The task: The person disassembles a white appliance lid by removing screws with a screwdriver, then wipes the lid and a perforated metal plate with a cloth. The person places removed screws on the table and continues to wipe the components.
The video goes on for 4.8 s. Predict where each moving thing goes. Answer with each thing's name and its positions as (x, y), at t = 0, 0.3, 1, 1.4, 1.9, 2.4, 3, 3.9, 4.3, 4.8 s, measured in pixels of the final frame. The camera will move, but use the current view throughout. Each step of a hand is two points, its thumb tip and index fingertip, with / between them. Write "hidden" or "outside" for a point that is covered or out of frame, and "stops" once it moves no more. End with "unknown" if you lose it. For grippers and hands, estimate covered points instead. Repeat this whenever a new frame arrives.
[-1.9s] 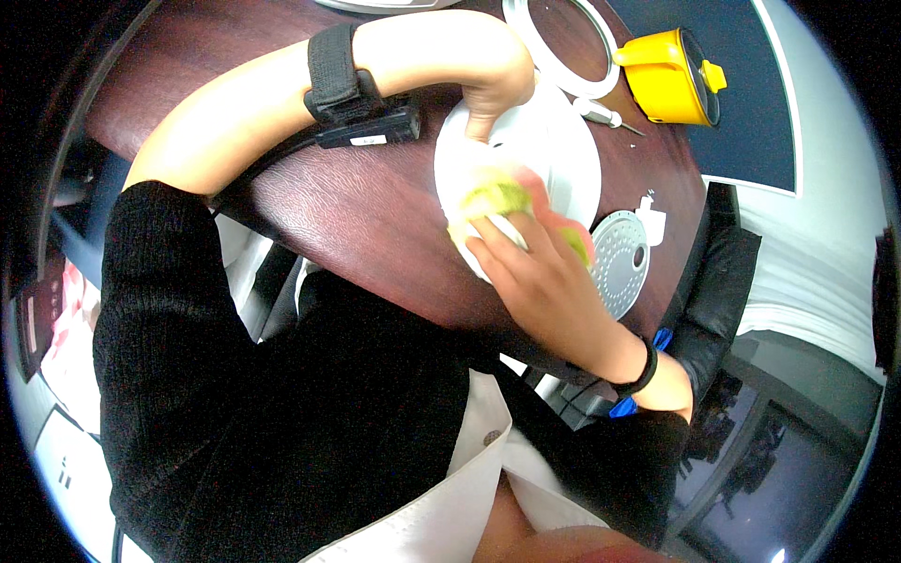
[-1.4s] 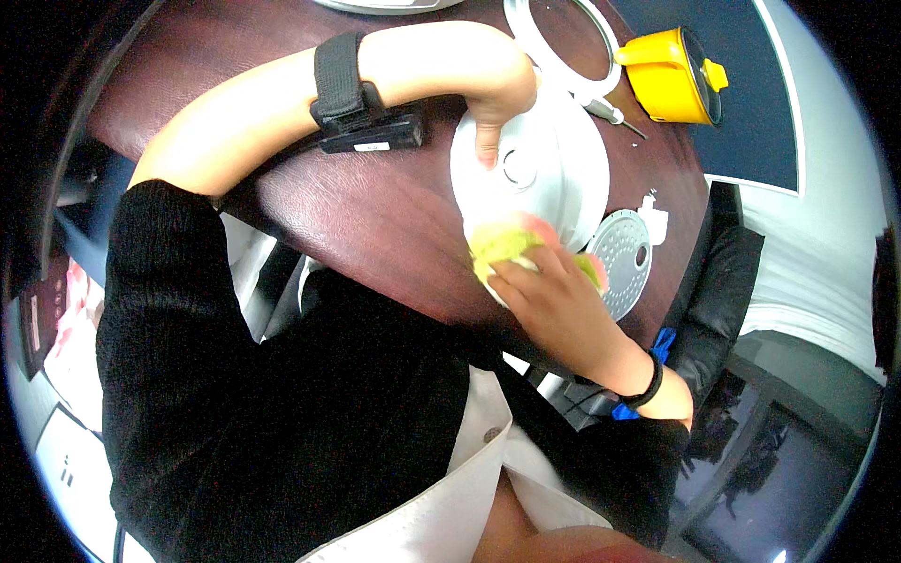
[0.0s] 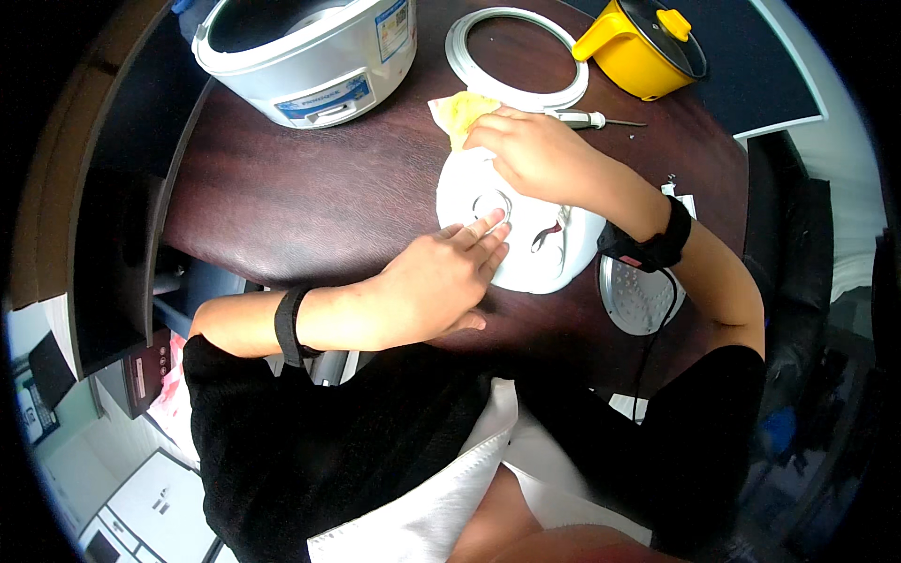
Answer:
white rice cooker lid: (518, 218) (517, 211) (530, 204) (554, 215) (555, 216) (546, 214) (531, 222) (463, 113) (442, 117) (452, 123)
yellow-green and pink cloth: (465, 117) (479, 136) (665, 210) (726, 316) (708, 321) (710, 318) (710, 319) (725, 280) stops
left hand: (472, 317)/(501, 242) (474, 317)/(500, 245) (474, 308)/(502, 247) (495, 271)/(521, 236) (524, 217)/(563, 196) (517, 223)/(531, 191) (558, 246)/(516, 216) (390, 50)/(458, 52) (363, 69)/(433, 66) (371, 70)/(443, 71)
right hand: (500, 163)/(481, 152) (507, 189)/(492, 172) (673, 189)/(669, 185) (748, 296)/(746, 290) (718, 310)/(721, 299) (709, 319)/(722, 297) (712, 314)/(723, 294) (595, 107)/(604, 157) (588, 112)/(587, 133) (577, 116)/(598, 145)

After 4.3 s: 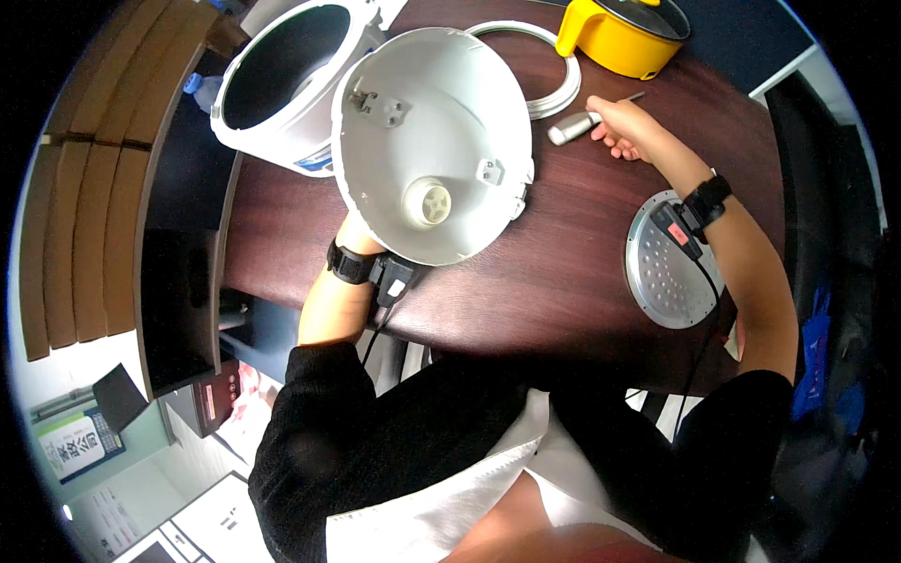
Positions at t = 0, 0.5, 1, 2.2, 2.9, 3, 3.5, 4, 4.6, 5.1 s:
white rice cooker lid: (432, 146) (442, 150) (446, 155) (458, 158) (463, 163) (463, 163) (462, 158) (464, 156) (467, 159) (461, 154)
screwdriver with gray and white handle: (590, 120) (595, 117) (600, 149) (540, 167) (544, 194) (544, 193) (543, 170) (541, 160) (552, 150) (521, 204)
small metal screw: (396, 106) (411, 110) (414, 118) (433, 128) (439, 135) (440, 135) (433, 127) (434, 125) (441, 128) (438, 131)
left hand: (352, 121)/(412, 103) (361, 120)/(422, 105) (368, 116)/(431, 104) (377, 98)/(445, 90) (377, 104)/(448, 94) (376, 103)/(448, 94) (372, 97)/(446, 86) (369, 98)/(446, 89) (387, 97)/(456, 88) (379, 104)/(446, 88)
right hand: (590, 106)/(597, 128) (579, 113)/(610, 137) (611, 157)/(608, 170) (556, 192)/(566, 169) (566, 206)/(558, 224) (565, 206)/(558, 223) (558, 182)/(568, 203) (553, 174)/(571, 171) (567, 168)/(585, 161) (539, 202)/(542, 246)

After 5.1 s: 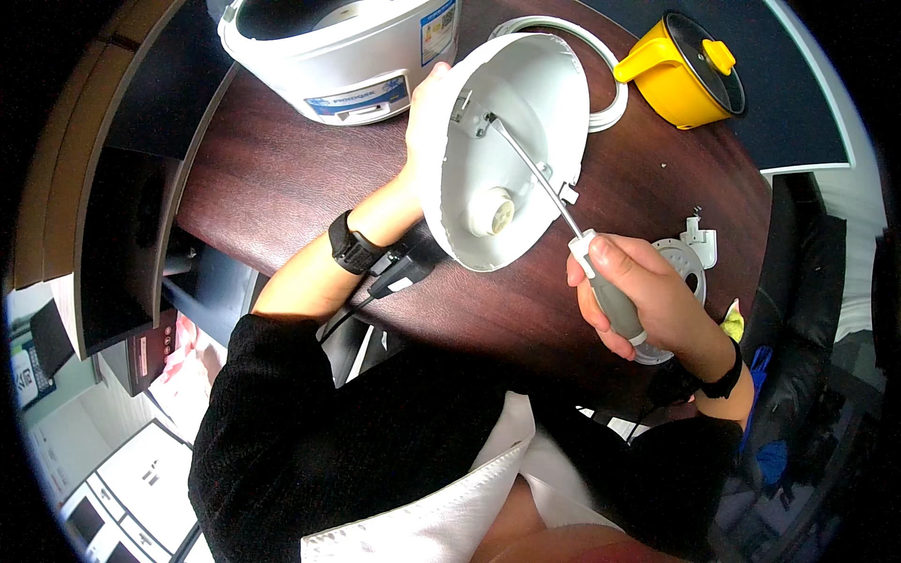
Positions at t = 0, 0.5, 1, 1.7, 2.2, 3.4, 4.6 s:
screwdriver with gray and white handle: (581, 239) (630, 181) (588, 240) (628, 205) (613, 211) (642, 173) (646, 185)
right hand: (595, 240)/(579, 282) (626, 207)/(648, 208) (601, 242)/(587, 288) (633, 225)/(649, 221) (614, 227)/(628, 241) (641, 197)/(668, 184) (649, 208)/(673, 196)

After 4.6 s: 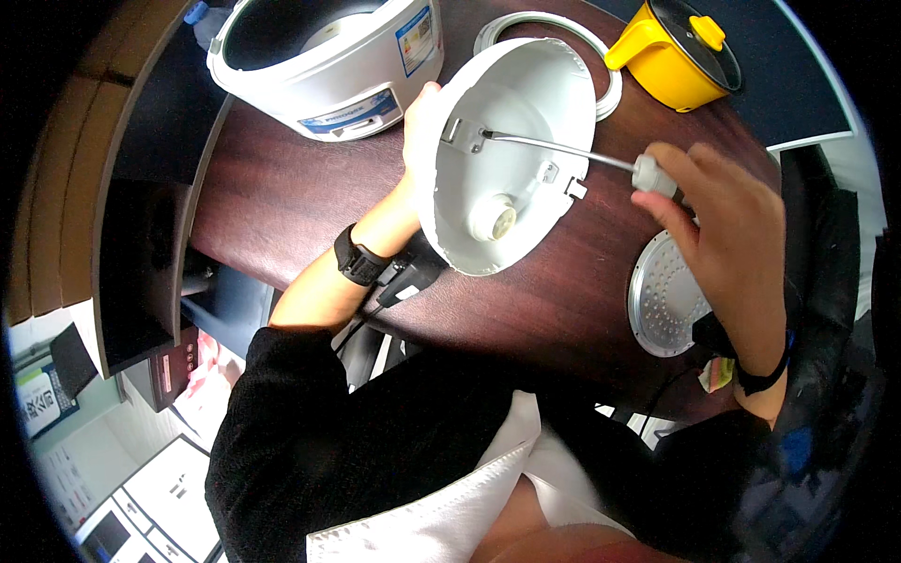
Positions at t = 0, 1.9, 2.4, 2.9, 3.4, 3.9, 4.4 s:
white rice cooker lid: (508, 155) (541, 146) (535, 151) (544, 148) stops
screwdriver with gray and white handle: (638, 170) (628, 217) (643, 184) (619, 238) (622, 237) (655, 172) (635, 222)
small metal screw: (486, 134) (517, 118) (507, 128) (514, 132) stops
left hand: (431, 83)/(506, 89) (441, 79)/(518, 93) (456, 99)/(519, 95) (464, 118)/(525, 105) stops
right hand: (642, 193)/(666, 179) (626, 233)/(644, 237) (642, 210)/(672, 197) (625, 248)/(644, 272) (627, 248)/(644, 268) (664, 196)/(684, 173) (640, 239)/(650, 241)

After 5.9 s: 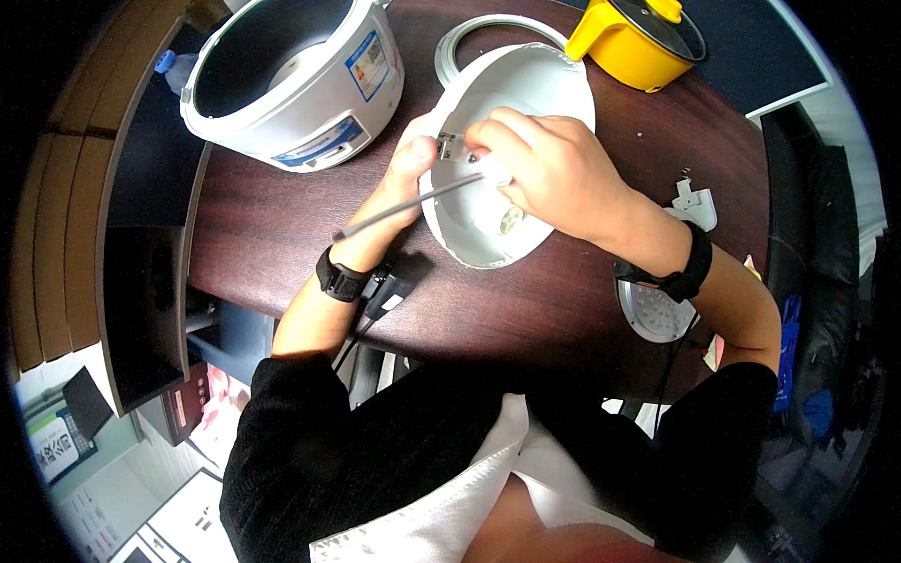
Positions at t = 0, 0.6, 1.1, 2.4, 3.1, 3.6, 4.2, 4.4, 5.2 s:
screwdriver with gray and white handle: (481, 175) (485, 159) (482, 167) (518, 178) (649, 153) (667, 142) (665, 130) (676, 131) (588, 251)
left hand: (422, 137)/(487, 126) (422, 138)/(479, 124) (422, 140)/(487, 127) (425, 144)/(488, 121) (404, 143)/(457, 114) (398, 142)/(454, 117) (419, 138)/(476, 115) (424, 135)/(482, 114) (439, 147)/(483, 114)
right hand: (492, 170)/(485, 141) (488, 165)/(498, 141) (491, 167)/(496, 143) (529, 180)/(528, 154) (640, 163)/(651, 169) (662, 153)/(673, 151) (666, 140)/(670, 130) (675, 139)/(679, 131) (599, 251)/(582, 281)

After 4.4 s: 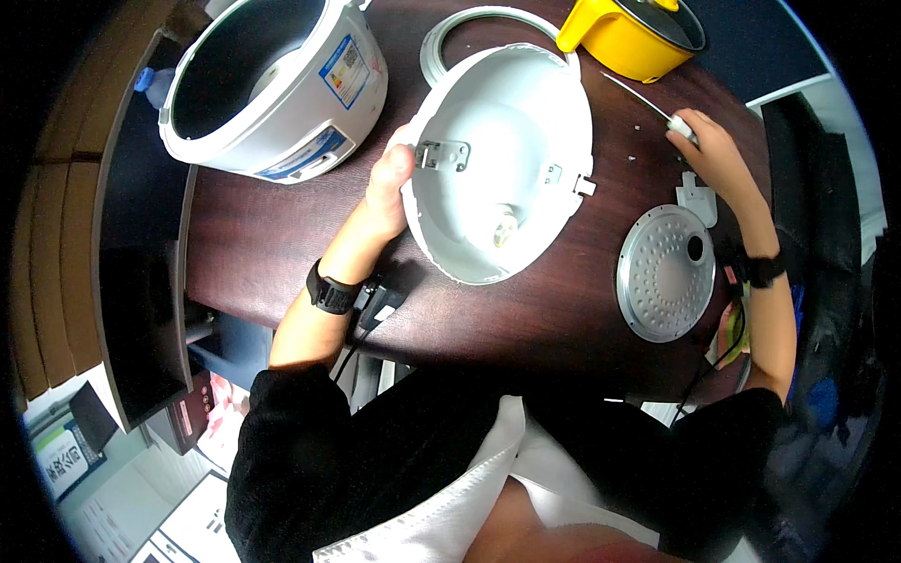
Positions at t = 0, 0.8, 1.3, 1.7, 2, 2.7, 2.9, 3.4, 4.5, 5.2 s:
white rice cooker lid: (498, 163) (499, 145) (501, 148) (501, 148) (502, 149) (496, 140) (495, 139) (492, 141) (486, 134) (480, 153)
screwdriver with gray and white handle: (674, 122) (584, 257) (577, 254) (577, 259) (578, 263) (574, 258) (569, 265) (587, 224) (571, 257) (587, 195)
left hand: (401, 147)/(468, 115) (419, 158)/(468, 115) (421, 166)/(472, 120) (421, 167)/(471, 118) (429, 178)/(475, 124) (425, 158)/(467, 115) (428, 165)/(467, 118) (417, 160)/(458, 116) (425, 168)/(459, 117) (389, 134)/(443, 111)
right hand: (674, 131)/(678, 123) (595, 258)/(578, 289) (588, 254)/(569, 290) (589, 261)/(571, 293) (585, 272)/(569, 298) (587, 253)/(562, 290) (579, 262)/(555, 300) (592, 240)/(597, 232) (579, 251)/(576, 297) (590, 220)/(608, 185)

